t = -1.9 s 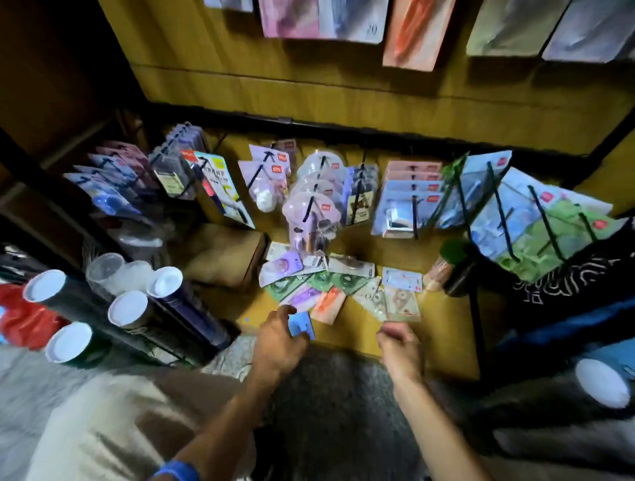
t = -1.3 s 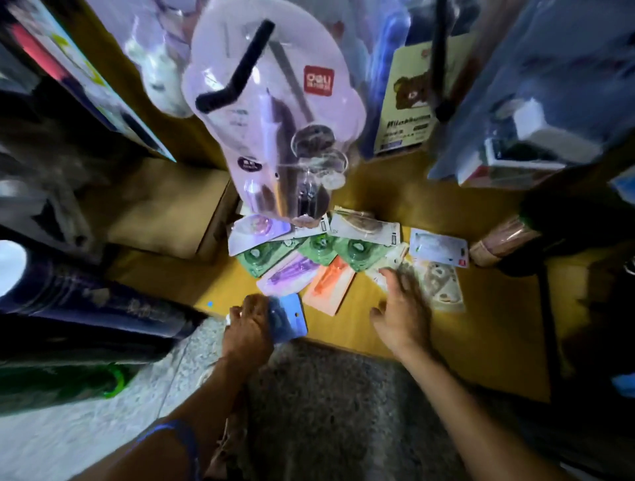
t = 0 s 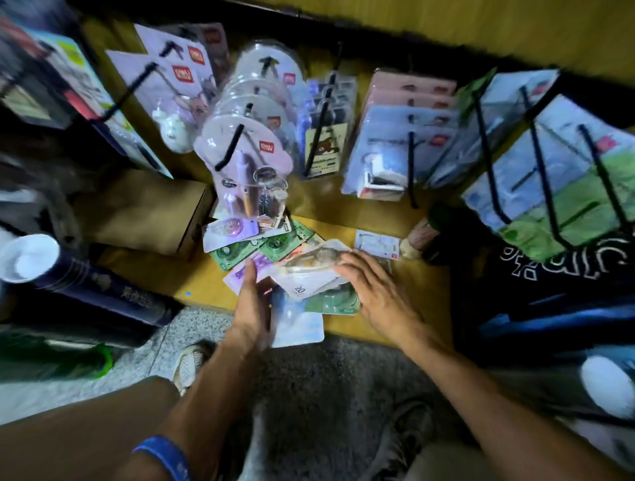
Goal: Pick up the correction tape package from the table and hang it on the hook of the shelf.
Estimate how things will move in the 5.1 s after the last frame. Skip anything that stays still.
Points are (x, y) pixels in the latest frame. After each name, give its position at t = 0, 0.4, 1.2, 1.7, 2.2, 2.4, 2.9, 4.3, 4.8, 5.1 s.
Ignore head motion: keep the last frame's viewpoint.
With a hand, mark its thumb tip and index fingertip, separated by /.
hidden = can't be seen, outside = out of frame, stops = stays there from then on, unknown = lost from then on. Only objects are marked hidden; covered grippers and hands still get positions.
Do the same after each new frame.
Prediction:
blue correction tape package: (296, 321) (281, 394) (290, 401) (171, 378) (27, 263) outside outside outside hidden hidden
green correction tape package: (334, 300) (364, 358) (509, 324) (344, 130) hidden hidden hidden outside stops
white package with beige correction tape: (313, 268) (319, 327) (350, 319) hidden hidden hidden hidden hidden hidden hidden
white package with beige correction tape: hidden (406, 298) (285, 347) hidden hidden hidden hidden hidden hidden hidden
left hand: (260, 261)/(298, 272) (287, 293)/(310, 307) (311, 294)/(315, 267) (176, 173)/(170, 143) outside unknown
right hand: (366, 292)/(336, 265) (393, 321)/(358, 307) (554, 327)/(537, 288) (339, 313)/outside unknown

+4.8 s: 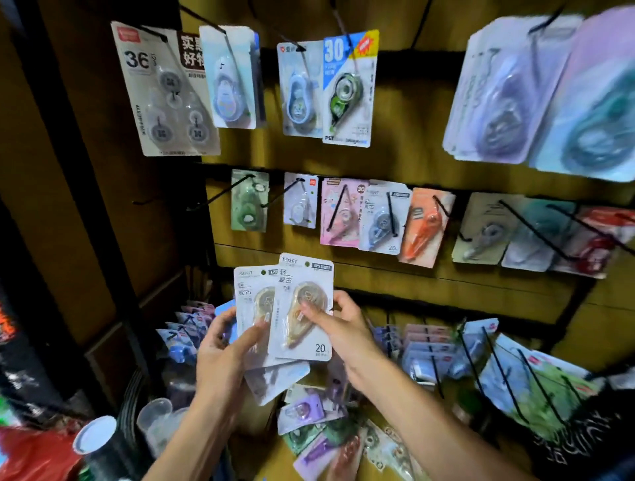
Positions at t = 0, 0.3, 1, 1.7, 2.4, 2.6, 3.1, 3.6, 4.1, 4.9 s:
blue correction tape package: (270, 378) (310, 385) (328, 381) (329, 366) (339, 349) (336, 348) (328, 340) (311, 335) (373, 333) outside
white package with beige correction tape: (302, 307) (435, 328) (421, 254) (418, 211) (418, 211) (418, 211) (418, 211) hidden hidden hidden
white package with beige correction tape: (257, 315) (309, 322) (326, 318) (334, 304) (409, 291) (407, 286) (393, 252) (384, 224) stops
left hand: (266, 326)/(258, 310) (309, 332)/(298, 315) (323, 327)/(311, 310) (332, 315)/(321, 298) (333, 335)/(334, 309) (330, 333)/(330, 308) (325, 327)/(325, 303) (305, 329)/(285, 286) (370, 331)/(357, 297) (480, 388)/(484, 356)
right hand: (298, 306)/(310, 297) (381, 311)/(393, 296) (394, 245)/(397, 256) (382, 272)/(384, 279) (430, 297)/(424, 297) (429, 290)/(423, 296) (408, 254)/(403, 256) (391, 247)/(396, 252) (398, 354)/(393, 355) outside

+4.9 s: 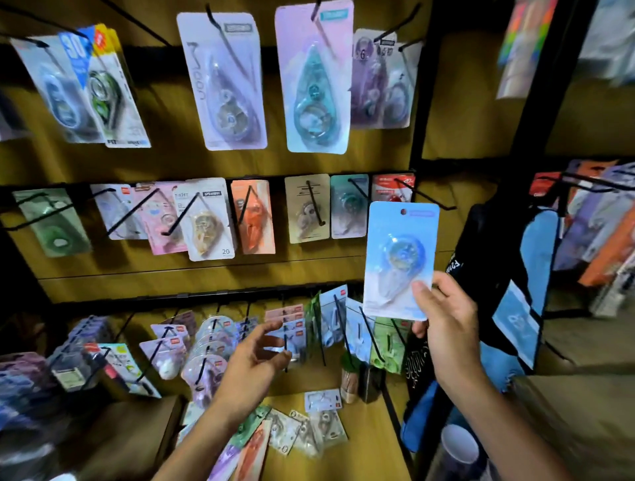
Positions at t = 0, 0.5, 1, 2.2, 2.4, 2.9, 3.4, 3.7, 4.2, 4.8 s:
blue correction tape package: (400, 260) (395, 274) (389, 262) (349, 210) stops
orange correction tape package: (253, 451) (253, 451) (253, 451) (253, 451) (253, 451) (253, 451) (253, 451) (256, 447) (260, 462) (259, 461)
pink-purple correction tape package: (225, 463) (225, 463) (225, 463) (225, 463) (225, 463) (225, 463) (229, 459) (241, 463) (246, 474) (243, 478)
beige cartoon correction tape package: (282, 432) (282, 432) (282, 432) (282, 432) (282, 432) (282, 432) (282, 432) (282, 432) (282, 432) (281, 455)
left hand: (287, 354)/(287, 325) (295, 374)/(298, 340) (296, 398)/(293, 361) (283, 373)/(280, 339) (265, 415)/(263, 384) (236, 473)/(230, 460) (229, 477)/(216, 462) (245, 480)/outside outside (243, 477)/outside
right hand: (415, 285)/(408, 291) (419, 293)/(409, 292) (412, 278)/(402, 277) (351, 267)/(356, 254) (334, 356)/(335, 345) (289, 461)/(287, 457) (251, 476)/(255, 479) (245, 477)/(245, 480) (270, 474)/(278, 475) (256, 451)/(279, 432)

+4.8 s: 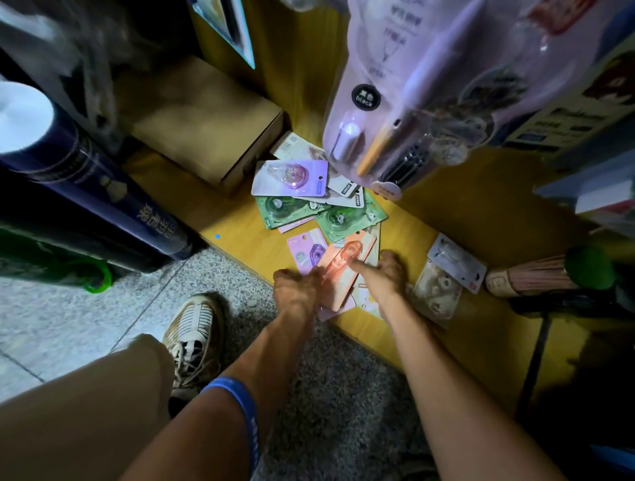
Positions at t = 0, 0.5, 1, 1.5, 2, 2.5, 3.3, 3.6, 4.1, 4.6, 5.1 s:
orange correction tape package: (343, 269) (339, 286) (345, 327) (309, 339) (280, 321) (335, 368) hidden hidden hidden hidden hidden
pink-purple correction tape package: (314, 262) (304, 295) (288, 315) (258, 327) (229, 313) (259, 333) hidden hidden hidden hidden hidden
beige cartoon correction tape package: hidden hidden (389, 325) (369, 326) (370, 316) (443, 405) hidden hidden hidden hidden hidden
beige cartoon correction tape package: (368, 278) (356, 298) (341, 307) (304, 322) (277, 307) (326, 332) hidden hidden hidden hidden hidden
left hand: (319, 273)/(301, 271) (336, 304)/(327, 295) (332, 346)/(315, 317) (301, 352)/(283, 326) (271, 335)/(258, 313) (318, 386)/(294, 336) unknown
right hand: (347, 258)/(382, 254) (344, 296)/(350, 286) (354, 353)/(345, 332) (360, 356)/(340, 365) (339, 334)/(331, 333) (502, 405)/(503, 381) unknown

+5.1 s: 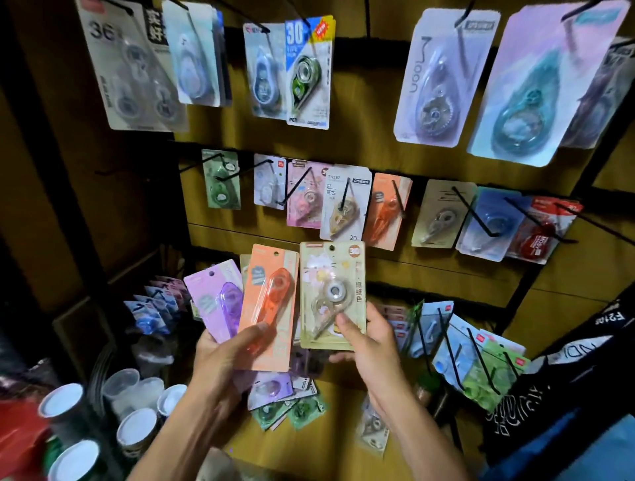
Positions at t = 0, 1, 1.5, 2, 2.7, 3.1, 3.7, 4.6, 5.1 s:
orange correction tape package: (268, 307) (229, 299) (229, 282) (262, 297) (340, 301) (402, 276) (403, 267) (385, 211) (385, 211)
pink-purple correction tape package: (222, 307) (186, 301) (186, 284) (217, 297) (264, 296) (271, 297) (282, 298) (275, 276) (292, 292)
beige cartoon correction tape package: (332, 296) (282, 224) (296, 195) (303, 190) stops
beige cartoon correction tape package: (246, 268) (210, 266) (212, 247) (244, 261) (309, 279) (316, 291) (327, 290) (324, 265) (384, 250)
left hand: (267, 331)/(260, 312) (228, 319)/(217, 307) (228, 304)/(219, 290) (258, 314)/(254, 301) (304, 317)/(297, 306) (308, 316)/(299, 304) (316, 314)/(307, 301) (308, 297)/(298, 278) (329, 303)/(317, 290)
right hand: (338, 316)/(339, 300) (295, 246)/(294, 246) (298, 226)/(308, 232) (258, 306)/(283, 281) (338, 311)/(336, 295) (393, 295)/(395, 276) (402, 264)/(402, 258) (378, 260)/(379, 265) (404, 272)/(400, 263)

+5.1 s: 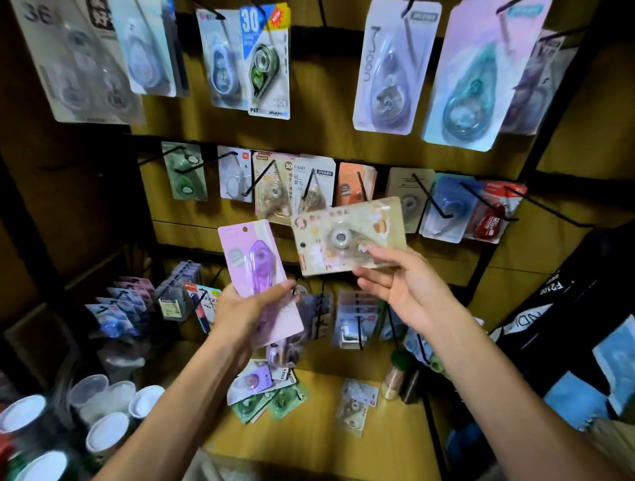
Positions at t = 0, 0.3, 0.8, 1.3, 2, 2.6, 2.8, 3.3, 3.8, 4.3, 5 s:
pink-purple correction tape package: (261, 282) (259, 271) (222, 272) (172, 288) (186, 283) (193, 281) (228, 279) (342, 273) (303, 267) (159, 258) (39, 217)
beige cartoon correction tape package: (349, 236) (318, 256) (283, 261) (255, 236) (265, 227) (272, 189) stops
left hand: (297, 289)/(286, 279) (296, 283)/(289, 268) (257, 282)/(249, 270) (205, 290)/(195, 283) (219, 282)/(211, 279) (198, 283)/(205, 273) (231, 287)/(235, 272) (330, 306)/(328, 291) (296, 299)/(299, 286) (188, 281)/(151, 243) (76, 230)/(25, 197)
right hand: (367, 256)/(365, 248) (320, 297)/(324, 287) (283, 292)/(286, 284) (272, 262)/(266, 255) (274, 248)/(272, 244) (246, 241)/(248, 243) (233, 264)/(234, 259) (342, 268)/(348, 249) (315, 292)/(304, 279) (192, 280)/(166, 269) (158, 247)/(151, 205)

